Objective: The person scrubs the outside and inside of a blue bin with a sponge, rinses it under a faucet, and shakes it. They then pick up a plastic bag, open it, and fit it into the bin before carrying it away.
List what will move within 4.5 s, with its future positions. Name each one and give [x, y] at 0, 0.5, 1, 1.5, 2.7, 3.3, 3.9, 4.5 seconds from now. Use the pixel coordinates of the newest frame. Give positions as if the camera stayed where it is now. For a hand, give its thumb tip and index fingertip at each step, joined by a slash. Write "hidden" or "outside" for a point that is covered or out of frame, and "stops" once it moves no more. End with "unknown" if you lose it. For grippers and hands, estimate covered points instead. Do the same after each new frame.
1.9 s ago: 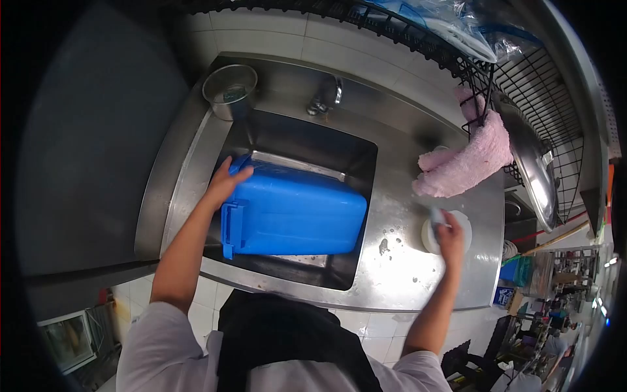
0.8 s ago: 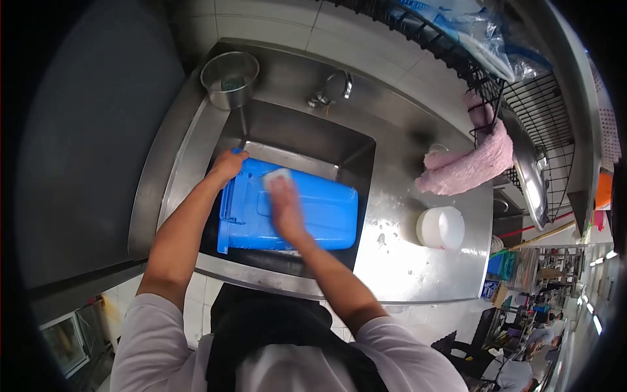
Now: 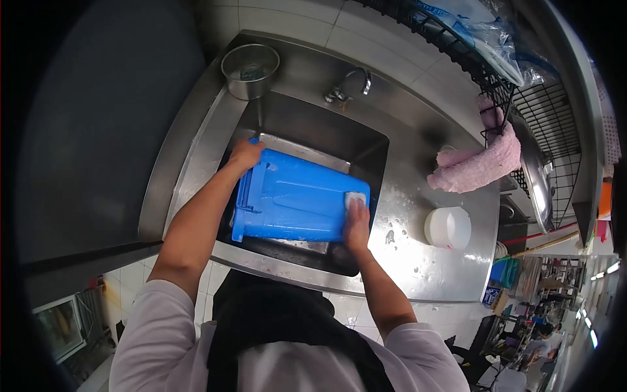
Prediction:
blue plastic bin: [300, 198] [300, 197] [298, 195] [304, 195] [299, 202] [308, 208] [340, 197] [297, 174]
green and white sponge: [356, 203] [350, 219] [277, 217] [287, 199] [293, 212] [396, 225] [447, 237] [462, 222]
left hand: [262, 140]/[249, 140] [262, 141]/[247, 137] [266, 138]/[253, 133] [262, 137]/[251, 130] [262, 144]/[250, 139] [277, 151]/[274, 152] [327, 164]/[320, 153] [304, 250]/[302, 242]
right hand: [351, 215]/[351, 198] [344, 235]/[346, 214] [290, 237]/[275, 220] [295, 215]/[292, 197] [296, 229]/[288, 211] [396, 230]/[402, 217] [447, 242]/[453, 232] [461, 226]/[466, 217]

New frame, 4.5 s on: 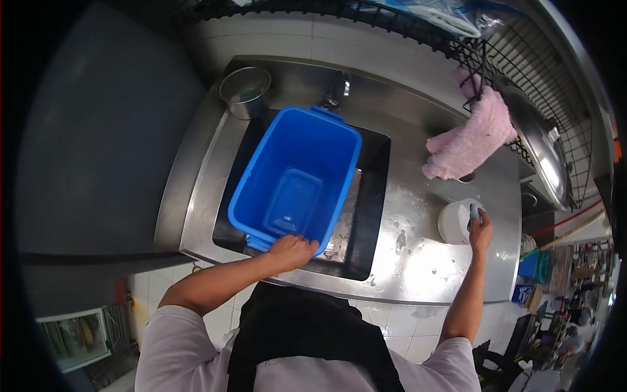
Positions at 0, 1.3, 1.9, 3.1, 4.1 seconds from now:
blue plastic bin: [295, 182] [308, 194] [313, 192] [293, 192] [299, 191]
green and white sponge: [475, 214] [316, 122] [275, 195] [464, 219] [464, 219]
left hand: [308, 255]/[305, 247] [256, 215]/[255, 200] [254, 214]/[254, 197] [243, 224]/[240, 214] [246, 212]/[242, 200]
right hand: [474, 218]/[480, 208] [310, 127]/[308, 113] [277, 198]/[267, 184] [354, 127]/[352, 116] [332, 136]/[334, 126]

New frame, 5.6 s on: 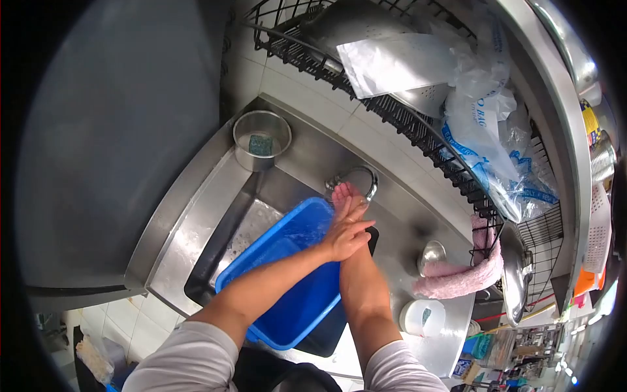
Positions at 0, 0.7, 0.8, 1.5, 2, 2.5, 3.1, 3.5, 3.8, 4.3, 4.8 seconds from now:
blue plastic bin: [292, 274] [297, 274] [296, 276] [289, 274] [295, 278] [295, 279] [299, 270] [296, 266] [298, 266] [315, 275] [305, 274]
left hand: [366, 234]/[373, 220] [282, 226]/[284, 215] [286, 224]/[292, 213] [329, 254]/[334, 241] [329, 204]/[330, 198] [262, 238]/[265, 215] [331, 219]/[328, 220] [268, 320]/[265, 302] [257, 311]/[258, 305] [279, 287]/[285, 278] [270, 255]/[274, 246]
right hand: [358, 186]/[345, 180] [342, 194]/[334, 193] [341, 193]/[334, 192] [350, 197]/[341, 196] [346, 189]/[336, 186] [334, 191]/[326, 190] [349, 199]/[340, 198] [328, 195]/[321, 192] [337, 200]/[328, 198] [359, 206]/[350, 204] [323, 260]/[321, 251]

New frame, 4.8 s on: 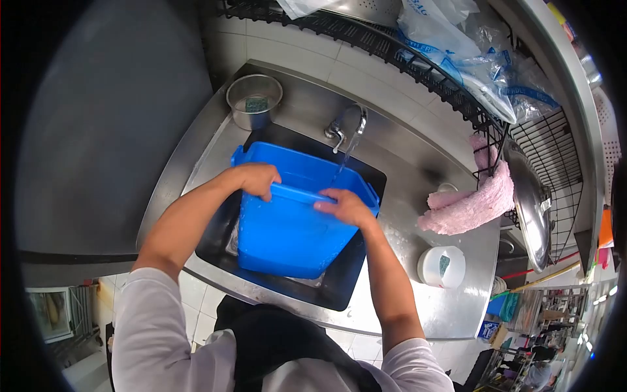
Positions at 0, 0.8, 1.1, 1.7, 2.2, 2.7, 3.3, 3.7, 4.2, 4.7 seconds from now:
blue plastic bin: [299, 211] [302, 217] [299, 214] [296, 215] [299, 216] [296, 217] [291, 213] [300, 213] [317, 220] [308, 216]
left hand: [267, 200]/[272, 191] [308, 214]/[307, 189] [286, 188]/[264, 168] [278, 194]/[260, 180] [313, 185]/[310, 187] [283, 169]/[273, 158] [347, 175]/[342, 162] [356, 177]/[354, 156] [304, 182]/[304, 156] [297, 178]/[285, 152]
right hand: [320, 199]/[320, 192] [324, 158]/[317, 160] [317, 151]/[311, 153] [336, 145]/[329, 149] [320, 154]/[312, 158] [342, 168]/[336, 170] [311, 213]/[329, 196] [312, 216]/[341, 194] [340, 210]/[361, 196] [346, 144]/[341, 144]

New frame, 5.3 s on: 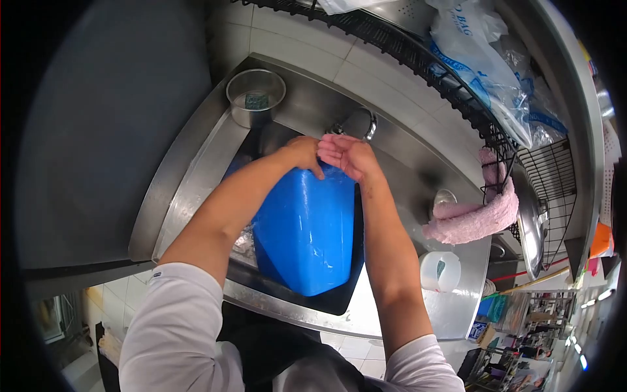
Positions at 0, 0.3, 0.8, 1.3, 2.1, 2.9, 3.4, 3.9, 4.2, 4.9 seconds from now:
blue plastic bin: [302, 220] [303, 222] [299, 222] [312, 210] [341, 216] [330, 237] [295, 224] [272, 210] [289, 206] [313, 209]
left hand: [317, 173]/[312, 152] [332, 167]/[327, 157] [327, 172]/[312, 163] [336, 229]/[317, 206] [311, 258]/[286, 243] [341, 196]/[326, 180] [326, 167]/[313, 156] [328, 169]/[317, 159] [346, 185]/[330, 155] [327, 213]/[328, 206]
right hand: [338, 135]/[329, 134] [345, 144]/[338, 143] [335, 149]/[329, 147] [407, 214]/[402, 208] [385, 214]/[394, 190] [353, 164]/[347, 160] [352, 136]/[342, 136] [343, 146]/[335, 149] [347, 139]/[340, 140] [344, 147]/[337, 150]

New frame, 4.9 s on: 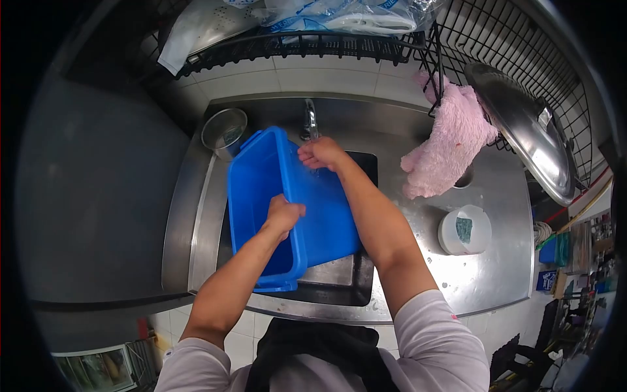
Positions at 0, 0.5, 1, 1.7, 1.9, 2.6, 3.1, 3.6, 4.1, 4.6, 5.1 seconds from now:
blue plastic bin: [289, 209] [287, 231] [256, 224] [249, 234] [243, 233] [240, 234] [223, 241] [230, 243] [223, 248] [226, 268] [268, 266]
left hand: [302, 208]/[304, 202] [267, 230]/[268, 214] [260, 273]/[263, 251] [235, 299]/[235, 280] [235, 300]/[234, 283] [240, 305]/[236, 285] [264, 312]/[262, 291] [250, 306]/[257, 291] [198, 262]/[200, 258] [165, 257]/[186, 252] [65, 232]/[76, 223]
right hand: [299, 144]/[297, 149] [308, 138]/[301, 141] [332, 179]/[325, 185] [289, 155]/[290, 159] [306, 143]/[309, 146] [315, 127]/[307, 131] [271, 144]/[277, 131] [260, 184]/[282, 170] [235, 237]/[241, 232] [419, 237]/[397, 221] [418, 250]/[394, 247]

